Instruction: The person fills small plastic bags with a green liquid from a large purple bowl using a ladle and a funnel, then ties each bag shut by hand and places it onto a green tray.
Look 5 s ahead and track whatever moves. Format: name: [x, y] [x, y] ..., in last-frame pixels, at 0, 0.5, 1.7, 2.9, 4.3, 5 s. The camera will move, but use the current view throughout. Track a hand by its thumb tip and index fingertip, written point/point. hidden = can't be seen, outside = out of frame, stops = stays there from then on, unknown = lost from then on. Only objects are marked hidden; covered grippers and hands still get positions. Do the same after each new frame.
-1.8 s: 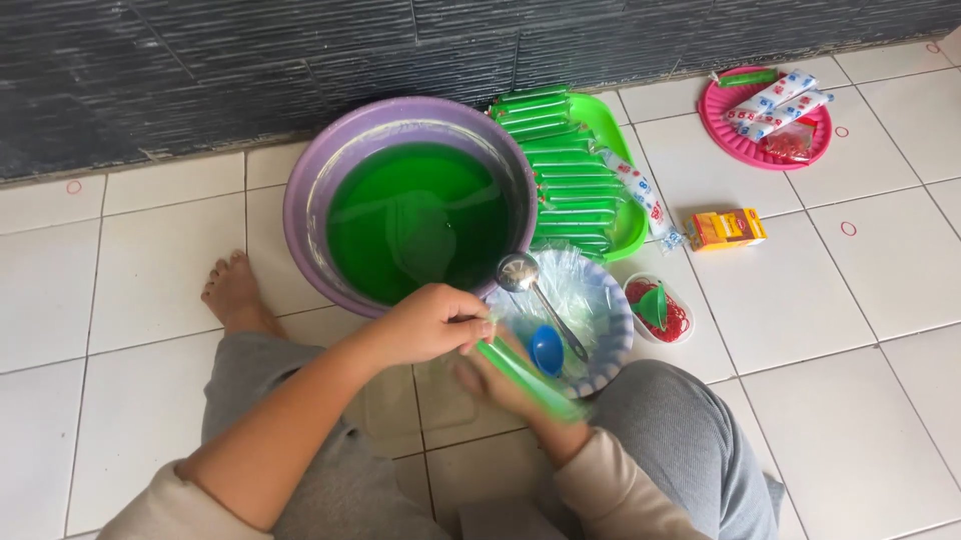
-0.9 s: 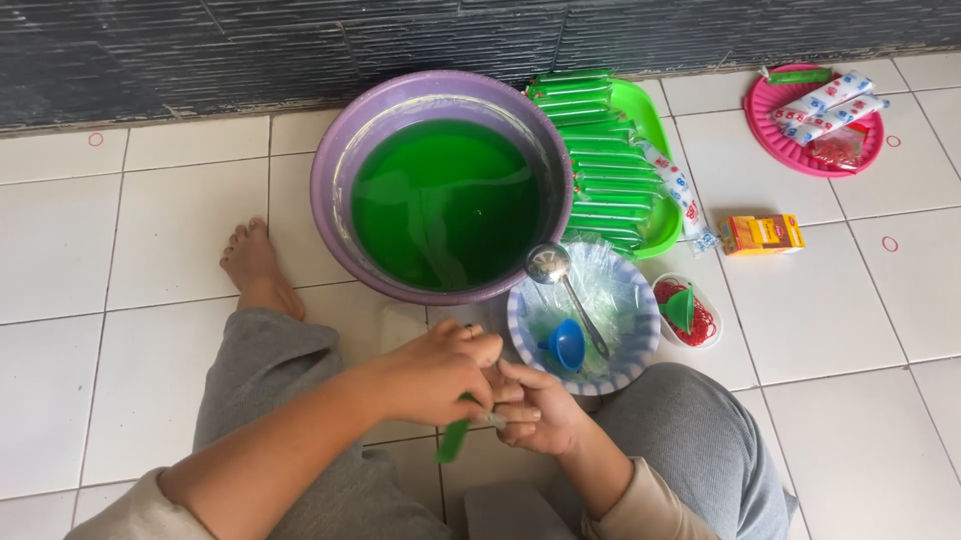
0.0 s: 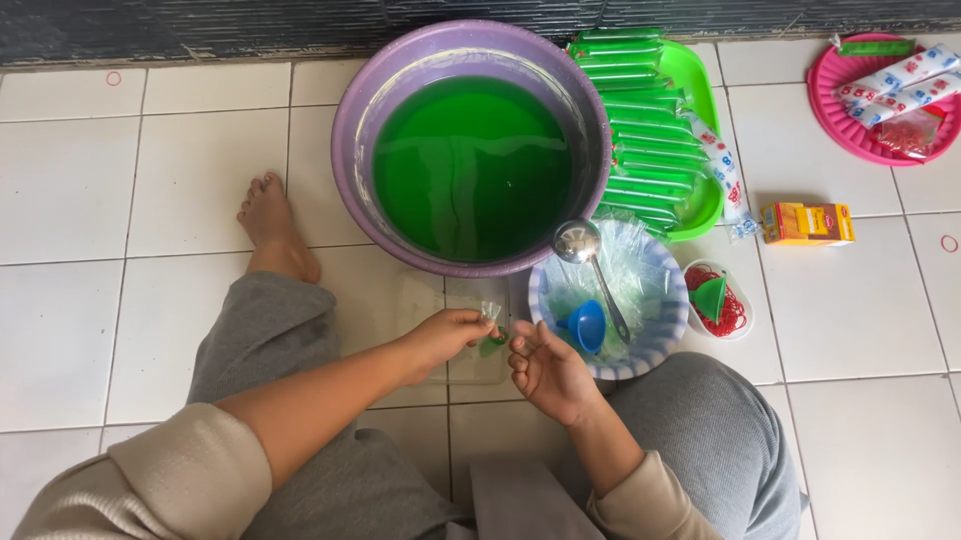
small plastic tube bag: [491, 333] [511, 340] [523, 343] [647, 109] hidden hidden
small plastic tube bag: hidden hidden hidden hidden [571, 282] [518, 293]
blue funnel: [584, 326] [584, 326] [584, 326] [584, 326] [584, 326] [606, 277]
left hand: [494, 320]/[500, 337] [503, 327]/[503, 320] [539, 320]/[539, 311] [486, 228]/[500, 231] [568, 297]/[584, 273] [523, 306]/[523, 289]
right hand: [543, 322]/[523, 331] [521, 342]/[512, 325] [551, 326]/[559, 303] [662, 146]/[629, 105] [565, 285]/[572, 280] [599, 311]/[621, 345]

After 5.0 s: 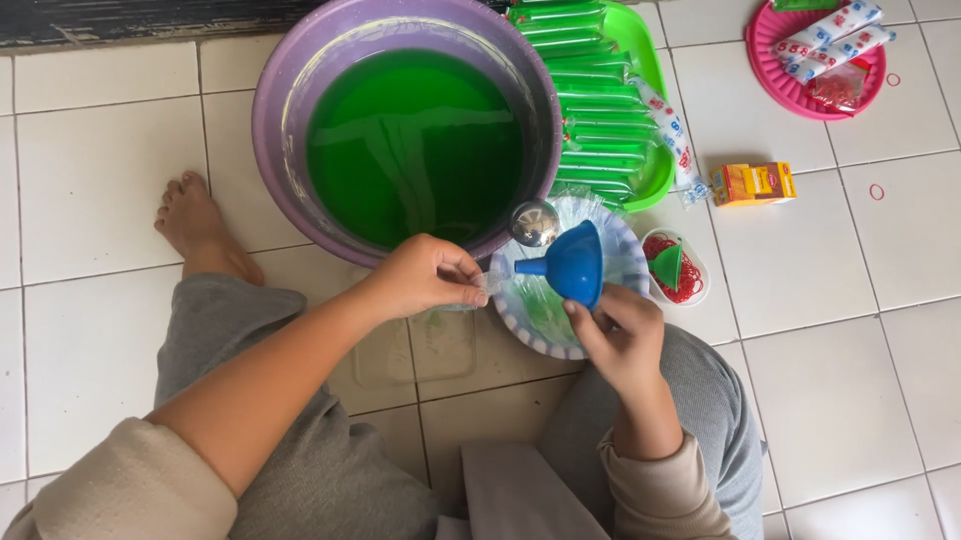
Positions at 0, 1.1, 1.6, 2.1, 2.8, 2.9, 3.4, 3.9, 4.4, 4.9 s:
small plastic tube bag: [480, 289] [437, 315] hidden hidden hidden hidden [414, 313] [412, 318] [404, 316] [415, 304]
blue funnel: [571, 264] [475, 330] [423, 341] [376, 319] [405, 305] [419, 289] [423, 262] [411, 262] [417, 270] [414, 259]
metal ladle: [536, 226] [536, 226] [560, 249] [516, 237] [506, 221] [509, 222] [474, 309] [512, 208] [525, 198] [491, 282]
left hand: [486, 303]/[485, 285] [451, 337]/[462, 309] [410, 352]/[426, 329] [389, 344]/[375, 330] [400, 339]/[397, 314] [412, 329]/[403, 307] [425, 301]/[421, 284] [416, 292]/[402, 284] [414, 301]/[408, 285] [416, 287]/[415, 270]
right hand: [566, 301]/[591, 334] [526, 352]/[501, 324] [605, 288]/[592, 296] [579, 248]/[548, 252] [564, 208]/[537, 224] [578, 205]/[549, 224] [540, 377]/[519, 352] [527, 217]/[520, 225] [591, 176]/[565, 201] [546, 323]/[526, 312]

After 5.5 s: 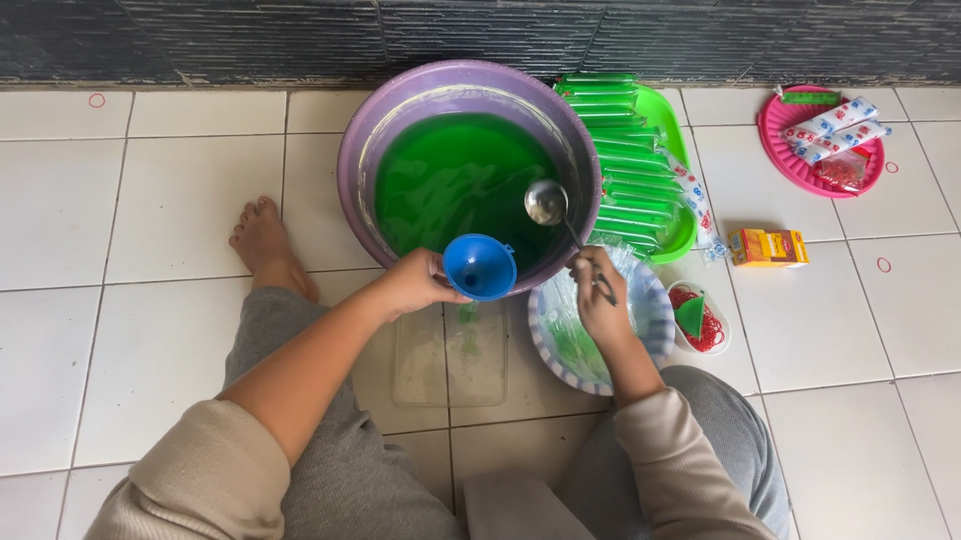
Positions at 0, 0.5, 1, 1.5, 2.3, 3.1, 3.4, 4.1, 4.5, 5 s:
small plastic tube bag: [467, 315] [467, 317] [472, 312] [471, 311] [469, 315] [470, 309] [454, 306] [480, 315] [475, 326] [505, 341]
blue funnel: [479, 267] [484, 273] [482, 270] [481, 264] [486, 272] [480, 258] [471, 253] [492, 270] [579, 306] [581, 342]
metal ladle: [571, 234] [580, 238] [568, 283] [573, 233] [594, 257] [575, 250] [564, 270] [612, 288] stops
left hand: [471, 303]/[472, 282] [476, 305]/[476, 287] [475, 303]/[478, 280] [471, 301]/[475, 279] [476, 307]/[480, 289] [474, 298]/[477, 281] [473, 282]/[462, 274] [489, 306]/[484, 292] [493, 318]/[496, 310] [506, 332]/[512, 323]
right hand: [581, 258]/[575, 260] [632, 238]/[611, 250] [610, 339]/[591, 328] [581, 260]/[578, 260] [660, 273]/[626, 282] [671, 250]/[630, 254] [636, 297]/[602, 289] [549, 310]/[576, 275] [590, 333]/[592, 321] [495, 339]/[498, 318]

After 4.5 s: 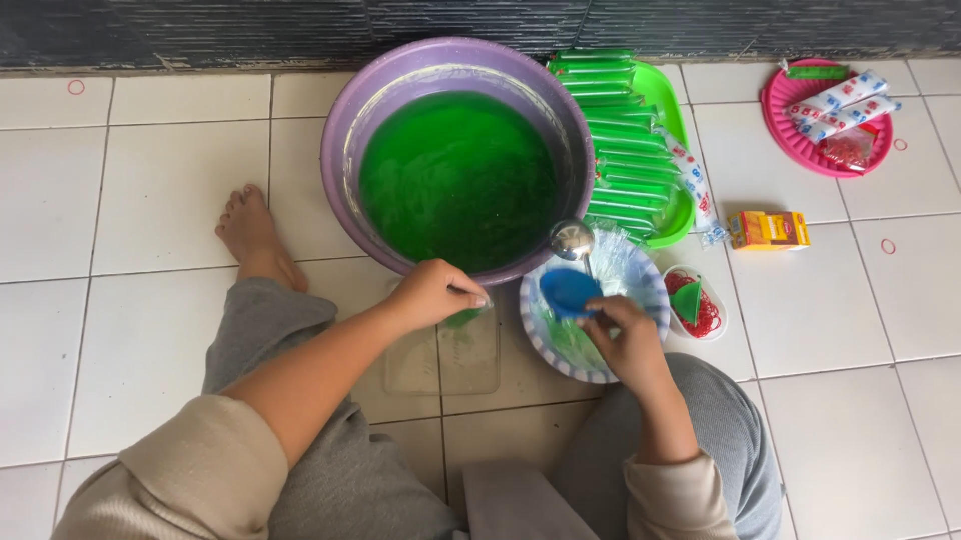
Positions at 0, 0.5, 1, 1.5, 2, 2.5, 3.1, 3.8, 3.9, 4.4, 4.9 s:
small plastic tube bag: [466, 314] [496, 329] [515, 322] [524, 345] [556, 368] [509, 301] [520, 303] [548, 294] [562, 286] [547, 265] [515, 256]
blue funnel: [571, 293] [574, 331] stops
left hand: [483, 305]/[487, 298] [497, 320]/[503, 310] [506, 319]/[513, 289] [544, 326]/[547, 325] [586, 322]/[580, 336] [514, 273]/[519, 276] [519, 272]/[520, 284] [563, 275]/[573, 290] [565, 288]/[569, 306] [548, 273]/[551, 295] [516, 266]/[522, 287]
right hand: [583, 319]/[585, 307] [486, 327]/[489, 306] [523, 311]/[519, 301] [538, 306]/[531, 301] [548, 412]/[537, 418] [513, 314]/[509, 312] [519, 313]/[517, 302] [523, 324]/[551, 304] [563, 326]/[572, 298] [681, 287]/[689, 281] [687, 282]/[685, 281]

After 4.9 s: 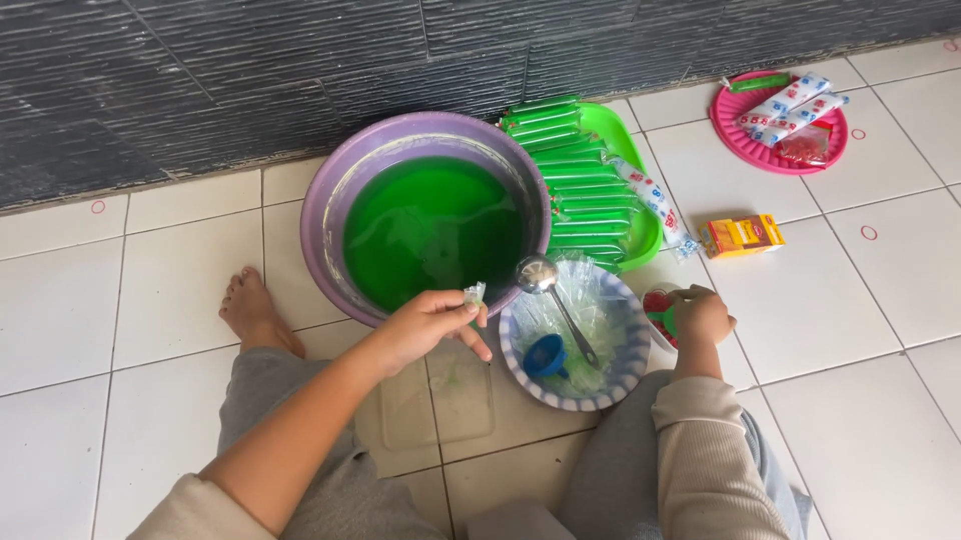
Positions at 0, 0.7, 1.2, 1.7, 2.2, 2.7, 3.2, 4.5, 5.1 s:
small plastic tube bag: [475, 299] [489, 335] [486, 328] [476, 303] [525, 410] [449, 404] [555, 379] [492, 379] [420, 451]
left hand: [476, 308]/[486, 327] [494, 331]/[495, 355] [492, 303]/[507, 304] [475, 299]/[490, 304] [508, 392]/[490, 424] [484, 353]/[481, 373] [500, 332]/[504, 354] [475, 382]/[476, 400] [502, 422]/[494, 426]
right hand: [675, 297]/[674, 295] [535, 299]/[512, 319] [482, 337]/[503, 326] [511, 420]/[491, 304] [523, 383]/[527, 370] [476, 383]/[485, 338] [506, 416]/[468, 330] [495, 385]/[512, 393] [516, 375]/[501, 393]

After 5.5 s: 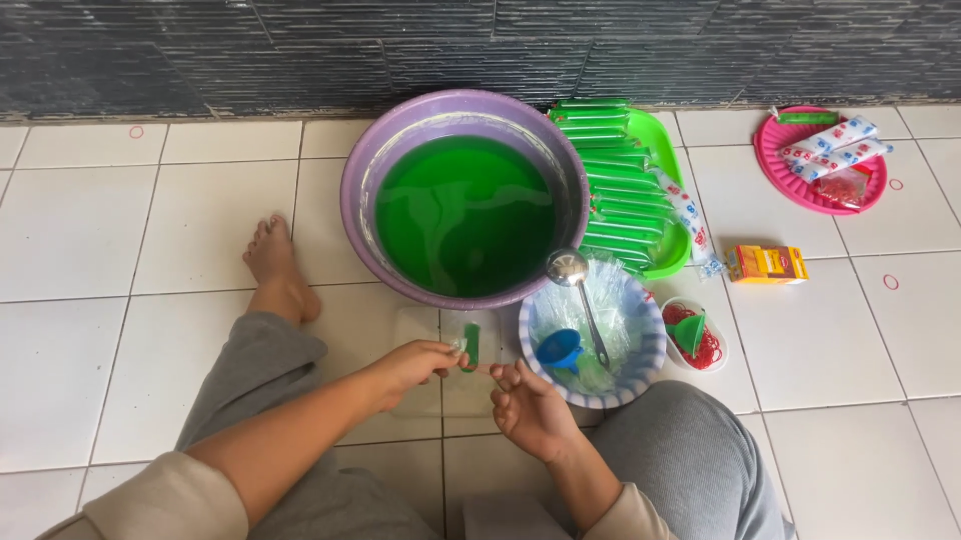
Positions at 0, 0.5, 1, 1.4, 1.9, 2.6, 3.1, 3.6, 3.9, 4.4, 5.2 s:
small plastic tube bag: [470, 345] [478, 378] [480, 398] [487, 383] [492, 384] [493, 372] [552, 320] [615, 160] [594, 144] hidden hidden
left hand: [462, 355]/[465, 369] [478, 374]/[485, 388] [483, 390]/[476, 379] [479, 388]/[479, 379] [496, 389]/[487, 383] [498, 386]/[483, 370] [544, 325]/[539, 290] [488, 255]/[500, 263] [453, 259]/[472, 270] [475, 256]/[488, 262] [530, 302]/[536, 304]
right hand: [518, 362]/[517, 380] [488, 384]/[475, 374] [485, 386]/[478, 383] [496, 384]/[492, 390] [498, 378]/[497, 386] [495, 365]/[493, 376] [548, 334]/[555, 311] [630, 168]/[622, 151] [616, 150]/[597, 131] [635, 243]/[636, 242] [631, 296]/[629, 299]

